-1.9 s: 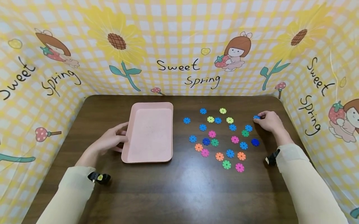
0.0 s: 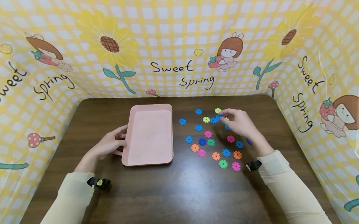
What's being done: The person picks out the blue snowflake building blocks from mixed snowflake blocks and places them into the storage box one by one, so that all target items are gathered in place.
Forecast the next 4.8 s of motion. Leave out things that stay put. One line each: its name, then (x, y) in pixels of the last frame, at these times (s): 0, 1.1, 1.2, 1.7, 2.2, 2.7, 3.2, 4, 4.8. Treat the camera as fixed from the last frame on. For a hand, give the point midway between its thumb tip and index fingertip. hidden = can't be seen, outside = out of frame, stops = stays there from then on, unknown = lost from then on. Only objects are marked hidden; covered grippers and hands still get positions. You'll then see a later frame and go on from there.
blue snowflake block: (219, 117) (155, 141) (151, 144) (143, 151) stops
right hand: (213, 117) (149, 140) (145, 142) (137, 149) (141, 144) (151, 138) (171, 134) (183, 140) (180, 138)

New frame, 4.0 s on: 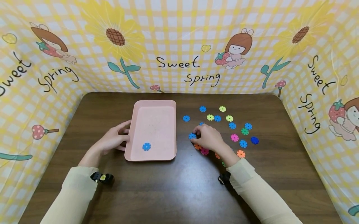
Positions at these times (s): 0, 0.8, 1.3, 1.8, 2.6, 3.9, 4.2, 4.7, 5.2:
blue snowflake block: (192, 136) (189, 136) (179, 131) (160, 131) (148, 135) stops
right hand: (186, 137) (184, 135) (173, 130) (155, 130) (143, 134) (158, 114) (168, 111) (179, 115) (180, 119)

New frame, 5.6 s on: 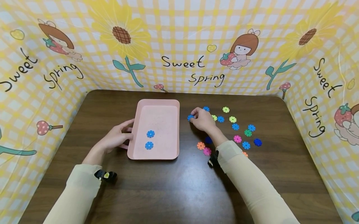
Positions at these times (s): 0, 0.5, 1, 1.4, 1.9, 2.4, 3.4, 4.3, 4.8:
blue snowflake block: (191, 117) (185, 115) (169, 114) (157, 120) (152, 123) stops
right hand: (185, 117) (180, 113) (164, 113) (153, 118) (148, 121) (152, 118) (194, 118) (199, 126) (198, 123)

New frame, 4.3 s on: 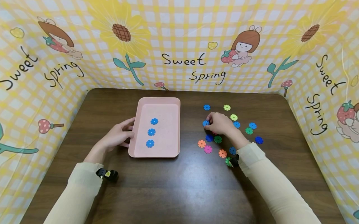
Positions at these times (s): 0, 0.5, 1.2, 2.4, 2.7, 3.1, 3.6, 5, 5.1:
blue snowflake block: (206, 123) (204, 123) (188, 113) (156, 112) stops
right hand: (199, 124) (199, 122) (182, 112) (151, 112) (151, 112) (153, 111) (169, 104) (201, 109) (201, 109)

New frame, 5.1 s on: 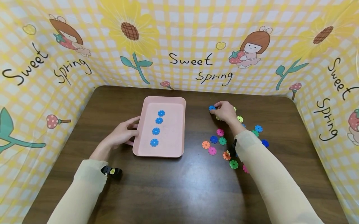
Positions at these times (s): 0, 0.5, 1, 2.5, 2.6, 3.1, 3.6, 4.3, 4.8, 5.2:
blue snowflake block: (212, 108) (212, 108) (207, 107) (164, 104) (163, 105) stops
right hand: (206, 109) (206, 108) (202, 106) (159, 104) (158, 105) (158, 106) (169, 103) (199, 105) (217, 113) (220, 117)

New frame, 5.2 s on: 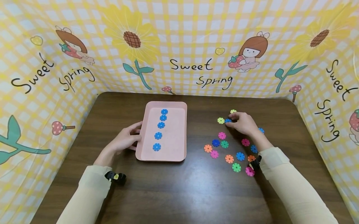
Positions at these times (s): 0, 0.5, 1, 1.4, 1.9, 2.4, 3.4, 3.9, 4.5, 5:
blue snowflake block: (228, 121) (228, 121) (217, 122) (201, 127) (182, 135) (174, 146) stops
right hand: (221, 120) (222, 121) (212, 120) (196, 126) (176, 135) (168, 145) (179, 137) (205, 128) (230, 125) (237, 128)

